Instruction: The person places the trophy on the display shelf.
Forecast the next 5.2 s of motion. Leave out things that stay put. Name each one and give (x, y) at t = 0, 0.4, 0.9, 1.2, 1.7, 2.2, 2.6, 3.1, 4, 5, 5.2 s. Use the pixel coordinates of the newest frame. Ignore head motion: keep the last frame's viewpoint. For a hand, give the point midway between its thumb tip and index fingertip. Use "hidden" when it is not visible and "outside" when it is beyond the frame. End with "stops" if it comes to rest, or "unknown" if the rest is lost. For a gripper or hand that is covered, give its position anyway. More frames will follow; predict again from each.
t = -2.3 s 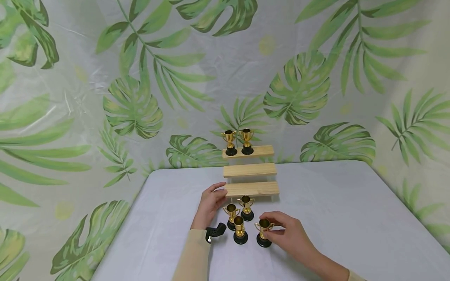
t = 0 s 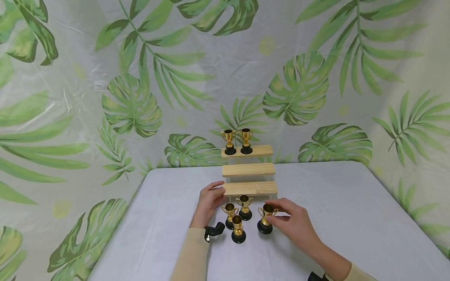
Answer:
small gold trophy with black base: (266, 219) (268, 215) (271, 205) (271, 200) (271, 196) (271, 191) (270, 187) (269, 183) (271, 177) (270, 161) (269, 159)
right hand: (267, 209) (269, 205) (273, 195) (273, 191) (273, 187) (273, 182) (272, 178) (272, 173) (272, 168) (270, 153) (270, 151)

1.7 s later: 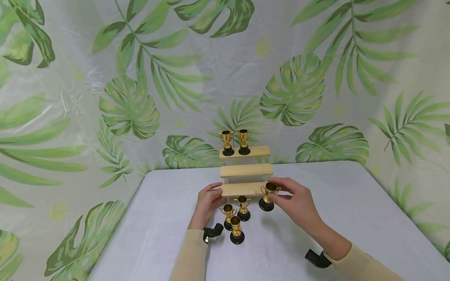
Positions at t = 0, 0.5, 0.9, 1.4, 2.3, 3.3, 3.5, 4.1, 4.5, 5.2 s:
small gold trophy with black base: (269, 197) (269, 191) (268, 188) (267, 184) (268, 178) (267, 162) (267, 159) (265, 153) (265, 149) (263, 139)
right hand: (270, 187) (271, 182) (270, 179) (269, 174) (269, 168) (268, 154) (268, 152) (267, 145) (266, 141) (263, 130)

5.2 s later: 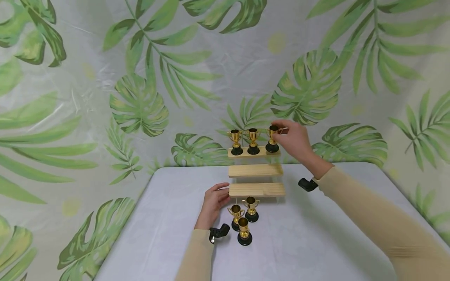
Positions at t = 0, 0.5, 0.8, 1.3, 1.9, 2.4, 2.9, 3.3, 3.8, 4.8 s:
right hand: (274, 130) (272, 129) (271, 130) (272, 130) (271, 130) (271, 130) (272, 130) (277, 129) (283, 131) (280, 151)

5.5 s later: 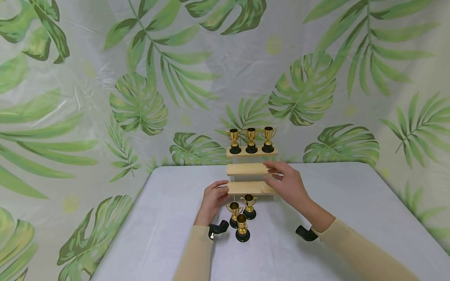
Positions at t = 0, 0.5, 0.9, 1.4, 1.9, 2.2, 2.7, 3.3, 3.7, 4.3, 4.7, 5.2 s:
right hand: (266, 170) (257, 182) (251, 191) (249, 196) (249, 198) (249, 199) (249, 199) (249, 198) (250, 195) stops

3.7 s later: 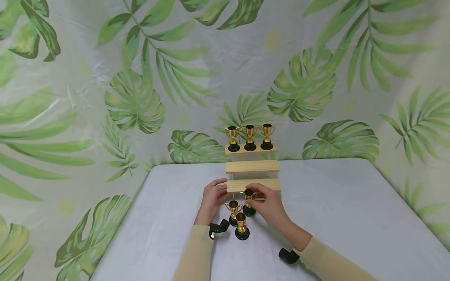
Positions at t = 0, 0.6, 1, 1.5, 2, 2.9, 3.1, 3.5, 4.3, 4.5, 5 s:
small gold trophy with black base: (249, 202) (247, 202) (248, 202) (248, 201) (247, 199) (246, 197) (246, 197) (245, 194) (246, 186) (246, 184) (246, 178)
right hand: (249, 193) (247, 193) (248, 192) (248, 191) (247, 190) (246, 188) (246, 187) (246, 184) (247, 176) (247, 174) (247, 169)

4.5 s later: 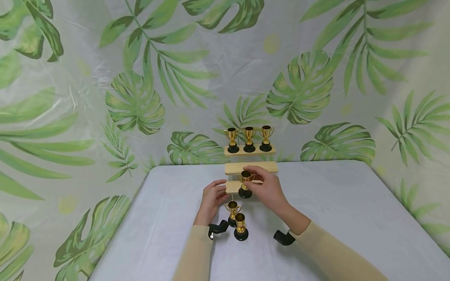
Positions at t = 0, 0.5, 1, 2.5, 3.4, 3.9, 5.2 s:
small gold trophy with black base: (245, 184) (245, 179) (244, 172) (243, 161) stops
right hand: (247, 175) (246, 170) (244, 164) (243, 155) (241, 150) (241, 150) (249, 145)

